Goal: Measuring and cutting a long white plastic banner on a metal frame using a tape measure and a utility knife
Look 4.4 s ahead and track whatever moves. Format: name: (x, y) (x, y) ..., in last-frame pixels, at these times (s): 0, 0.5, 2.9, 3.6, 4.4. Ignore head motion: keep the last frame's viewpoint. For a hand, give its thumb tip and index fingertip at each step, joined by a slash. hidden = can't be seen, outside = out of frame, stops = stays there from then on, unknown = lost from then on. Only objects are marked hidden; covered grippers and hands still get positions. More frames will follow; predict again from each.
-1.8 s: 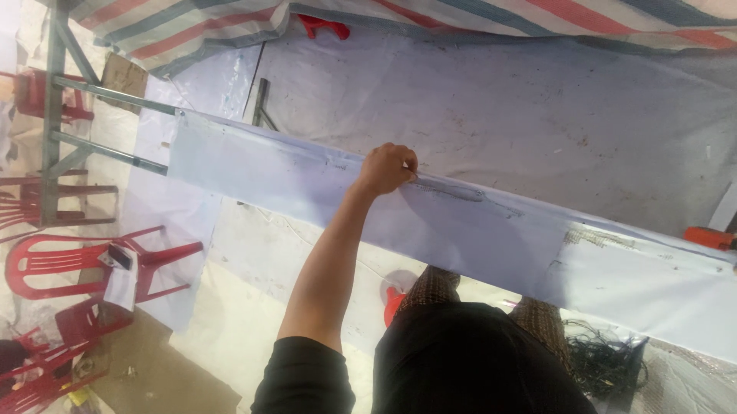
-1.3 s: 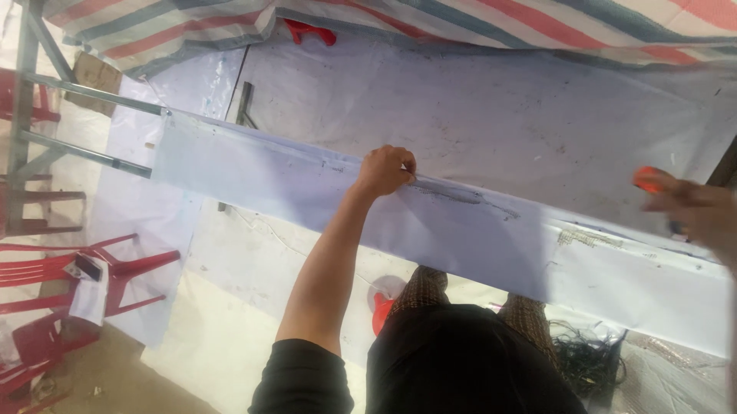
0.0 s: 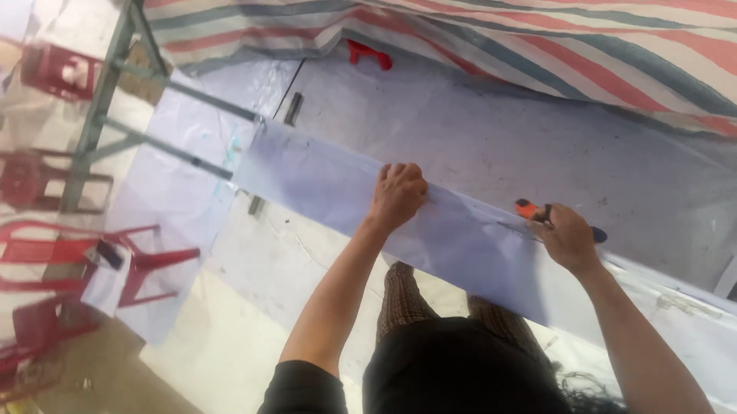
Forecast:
orange tape measure: (530, 212) (524, 212) (402, 231) (416, 290) (388, 318)
blue-handled knife: (560, 232) (563, 231) (510, 287) hidden hidden
left hand: (421, 196)/(421, 192) (422, 190)/(429, 192) (392, 225)/(403, 219) (386, 266)/(407, 250) (356, 324)/(356, 314)
right hand: (530, 221)/(534, 219) (531, 225)/(532, 225) (516, 254)/(517, 227) (393, 317)/(406, 270) (375, 322)/(373, 324)

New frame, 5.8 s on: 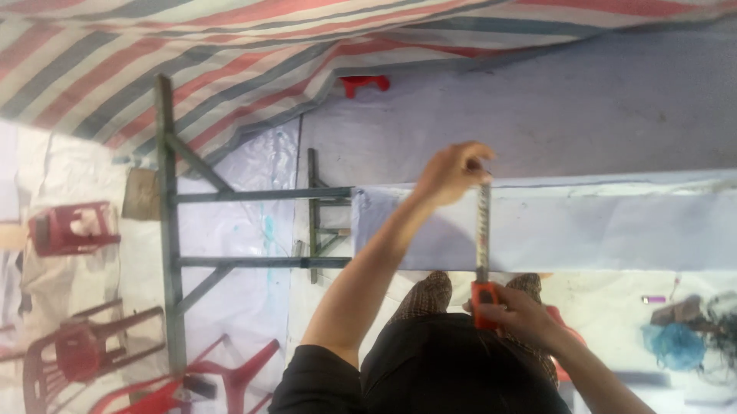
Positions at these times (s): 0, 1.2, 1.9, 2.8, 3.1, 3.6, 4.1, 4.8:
orange tape measure: (485, 305) (457, 292) (517, 313) (637, 342) (636, 331) (640, 326) (635, 322) (662, 302)
left hand: (490, 179)/(493, 159) (464, 186)/(462, 183) (511, 175)/(507, 168) (614, 179)/(609, 183) (613, 180)/(606, 184) (619, 181)/(609, 183) (604, 183)/(601, 176) (356, 222)/(359, 221)
right hand: (478, 307)/(471, 301) (446, 292)/(452, 291) (506, 309)/(508, 274) (624, 338)/(610, 315) (621, 330)/(611, 306) (628, 322)/(611, 300) (627, 313)/(623, 289) (661, 318)/(641, 289)

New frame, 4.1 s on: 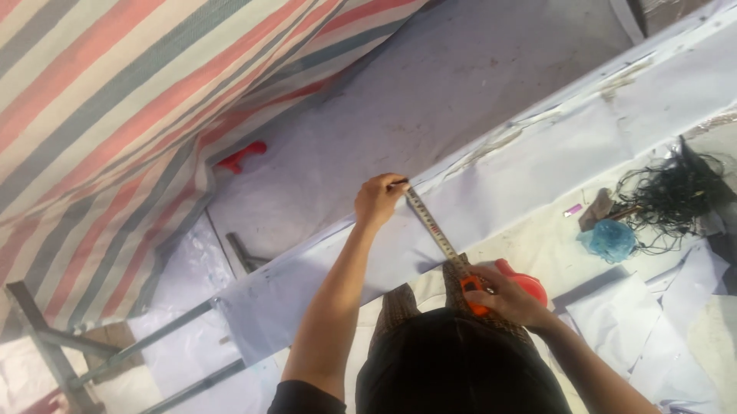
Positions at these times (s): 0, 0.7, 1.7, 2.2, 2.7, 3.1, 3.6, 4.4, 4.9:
orange tape measure: (476, 294) (468, 279) (460, 248) (566, 203) (566, 188) (569, 186) (571, 182) (657, 138) outside
left hand: (407, 187)/(406, 181) (229, 326)/(235, 320) (265, 344)/(264, 340) (252, 344)/(253, 341) (248, 347)/(248, 340) (250, 347)/(250, 343) (326, 325)/(299, 309) (488, 255)/(491, 215) (481, 261)/(483, 220)
right hand: (459, 295)/(460, 268) (480, 288)/(464, 267) (458, 247)/(460, 235) (554, 197)/(564, 193) (545, 190)/(569, 190) (549, 191)/(564, 189) (543, 189)/(568, 186) (640, 152)/(641, 144) (736, 87)/outside

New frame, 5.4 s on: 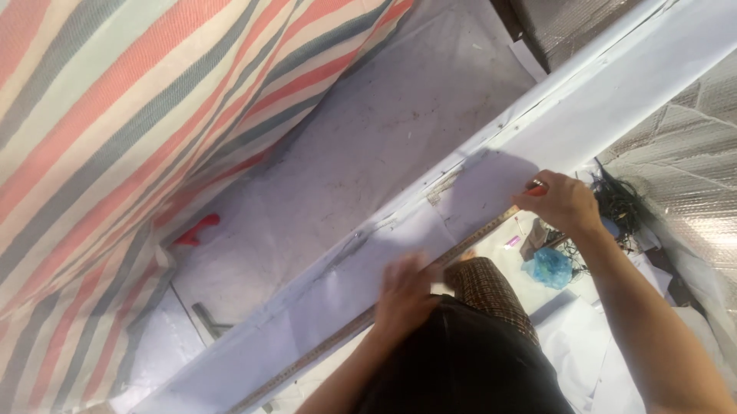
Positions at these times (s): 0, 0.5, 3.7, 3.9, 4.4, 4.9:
orange tape measure: (533, 193) (577, 162) hidden (631, 154) (597, 236) (587, 274)
left hand: (430, 296)/(436, 268) (458, 264)/(479, 237) (463, 252)/(466, 247) (441, 274)/(440, 264) (432, 323)/(437, 312) (543, 276)/(541, 253)
right hand: (515, 198)/(530, 188) (566, 162)/(573, 156) unknown

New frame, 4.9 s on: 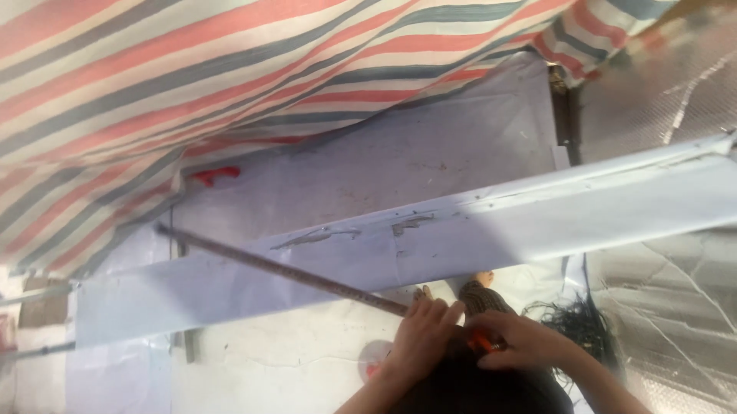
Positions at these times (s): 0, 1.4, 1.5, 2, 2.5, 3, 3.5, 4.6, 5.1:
orange tape measure: (483, 343) (704, 272) (706, 271) (719, 265) (699, 241) (694, 231) (659, 226) outside outside
left hand: (448, 328)/(455, 307) (671, 248)/(681, 243) (683, 258)/(694, 246) (587, 199)/(590, 185) (726, 250)/(691, 217) (697, 233)/(674, 205) (661, 227)/(639, 204) (488, 215)/(491, 207) (496, 213)/(502, 211)
right hand: (479, 365)/(462, 332) (698, 294)/(659, 260) (703, 293)/(665, 262) (716, 280)/(695, 254) (702, 280)/(687, 229) (714, 265)/(696, 260) (724, 289)/(705, 279) outside unknown

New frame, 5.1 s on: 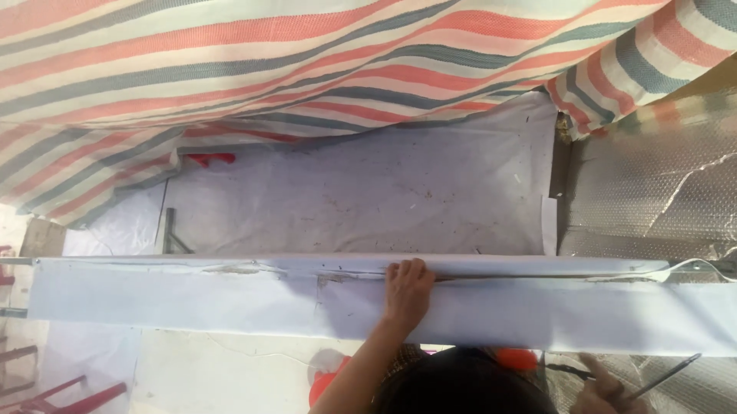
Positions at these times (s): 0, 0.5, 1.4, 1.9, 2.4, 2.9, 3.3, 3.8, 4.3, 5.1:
orange tape measure: (656, 322) (640, 288) (461, 241) (433, 247) (439, 248) (441, 248) (433, 252) (432, 253) (437, 251) (438, 251)
blue-handled knife: hidden hidden (480, 266) (470, 265) (472, 264) (469, 262) stops
left hand: (419, 281)/(425, 281) (428, 292)/(431, 300) (400, 277)/(398, 274) (397, 266)/(398, 265) (405, 264)/(408, 256) (298, 275)/(301, 268) (319, 271)/(317, 275) (321, 269)/(323, 268) (366, 285)/(368, 270) (389, 276)/(385, 274)

